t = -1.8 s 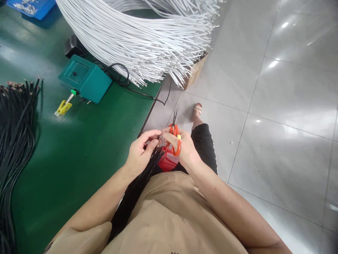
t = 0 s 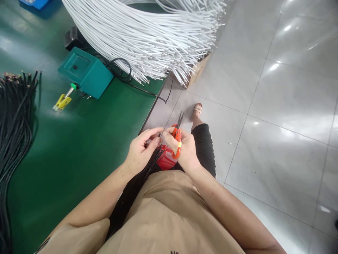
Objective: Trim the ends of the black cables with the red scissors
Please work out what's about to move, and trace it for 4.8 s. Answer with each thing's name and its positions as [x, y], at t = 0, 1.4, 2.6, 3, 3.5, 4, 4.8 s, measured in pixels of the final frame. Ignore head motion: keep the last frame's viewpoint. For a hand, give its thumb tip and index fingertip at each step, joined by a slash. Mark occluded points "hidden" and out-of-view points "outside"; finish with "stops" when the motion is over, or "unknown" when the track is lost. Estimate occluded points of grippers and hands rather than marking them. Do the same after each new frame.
red scissors: [177, 135] [170, 142] [170, 142] [171, 143] [174, 135] [181, 131] [178, 130]
left hand: [158, 139]/[163, 130] [159, 138]/[162, 126] [158, 138]/[160, 124] [159, 139]/[161, 125] [159, 138]/[160, 124] [145, 125]/[158, 122] [159, 138]/[158, 124]
right hand: [165, 134]/[166, 138] [172, 141]/[175, 144] [173, 139]/[175, 142] [173, 139]/[177, 145] [160, 137]/[156, 133] [167, 127]/[168, 123] [164, 124]/[167, 131]

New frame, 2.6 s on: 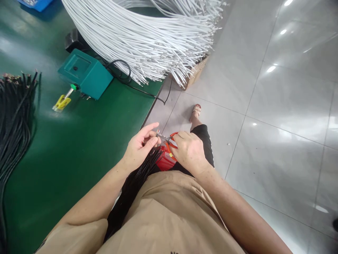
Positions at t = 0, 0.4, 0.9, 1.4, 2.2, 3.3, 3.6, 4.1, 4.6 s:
red scissors: [169, 143] [170, 143] [173, 135] [179, 131] [176, 130] [169, 142] stops
left hand: [157, 138]/[159, 124] [158, 139]/[159, 125] [158, 138]/[159, 124] [144, 125]/[157, 123] [158, 139]/[157, 125] [159, 141]/[160, 129] [160, 142]/[161, 131] stops
right hand: [171, 140]/[174, 143] [172, 140]/[175, 145] [159, 137]/[155, 133] [166, 127]/[166, 123] [163, 125]/[166, 132] [170, 142]/[170, 143] [172, 141]/[174, 144] [175, 143]/[177, 148] [173, 142]/[175, 144]

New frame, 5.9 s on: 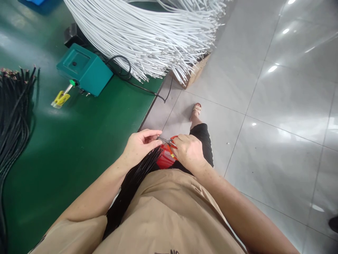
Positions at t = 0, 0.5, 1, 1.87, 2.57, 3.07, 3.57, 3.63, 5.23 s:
red scissors: [171, 144] [190, 140] [188, 144] [136, 111] [130, 103] stops
large bundle of black cables: [134, 181] [137, 181] [137, 181] [136, 183] [121, 210] hidden hidden hidden [7, 191]
left hand: [162, 141]/[162, 133] [161, 140]/[160, 126] [162, 146]/[159, 128] [126, 213]/[125, 188] [121, 219]/[125, 189] outside outside outside [25, 161]/[34, 150]
right hand: [171, 143]/[176, 148] [189, 139]/[192, 141] [190, 144]/[191, 144] [130, 113]/[137, 103] [135, 208]/[134, 214] unknown

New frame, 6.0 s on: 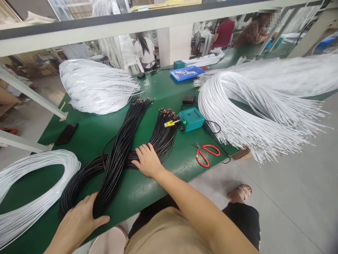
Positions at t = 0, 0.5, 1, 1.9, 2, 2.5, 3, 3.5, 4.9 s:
red scissors: [204, 153] [204, 153] [204, 153] [196, 157] [196, 157] [200, 168] [204, 191] [198, 189] [249, 247]
large bundle of black cables: [110, 176] [96, 175] [120, 171] [114, 180] [113, 181] [118, 173] [118, 183] [131, 171] [154, 157]
small bunch of black cables: hidden hidden hidden hidden hidden hidden hidden [159, 175] [178, 210]
right hand: [131, 162]/[136, 150] [132, 174]/[137, 159] [133, 187]/[134, 167] [199, 159]/[199, 154] [199, 160]/[200, 156] [206, 171]/[203, 169] [210, 198]/[204, 185] [201, 196]/[198, 183] [237, 246]/[233, 232]

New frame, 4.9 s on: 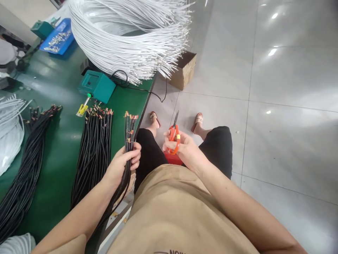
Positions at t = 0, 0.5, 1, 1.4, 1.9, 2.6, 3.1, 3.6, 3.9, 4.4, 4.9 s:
red scissors: [175, 134] [172, 135] [175, 136] [174, 139] [173, 139] [167, 143] [168, 145] [169, 154] stops
small bunch of black cables: [127, 162] [145, 157] [146, 154] [145, 154] [144, 154] [143, 154] [143, 154] stops
left hand: [141, 150]/[140, 148] [160, 144]/[161, 145] [160, 145]/[161, 141] [158, 144]/[154, 141] [155, 147]/[156, 137] [154, 146]/[154, 137] [156, 147]/[153, 142] [154, 148]/[157, 141] stops
right hand: [166, 141]/[166, 135] [160, 130]/[164, 138] [164, 133]/[166, 139] [163, 137]/[162, 140] [163, 134]/[162, 135] [158, 143]/[159, 146] [158, 144]/[158, 147] [164, 151]/[171, 157] [166, 151]/[169, 155] stops

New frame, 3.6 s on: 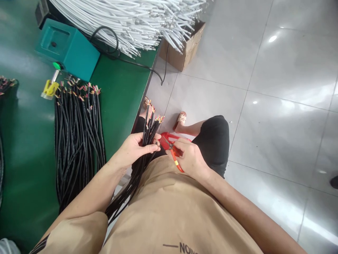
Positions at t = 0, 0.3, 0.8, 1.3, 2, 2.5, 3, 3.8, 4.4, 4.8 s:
right hand: [169, 149]/[177, 156] [170, 149]/[173, 152] [171, 152]/[173, 152] [171, 151]/[175, 153] [171, 149]/[175, 148] [172, 152]/[175, 151] [173, 151]/[177, 152] [171, 150]/[175, 150] [177, 149]/[179, 153] [177, 148]/[182, 153]

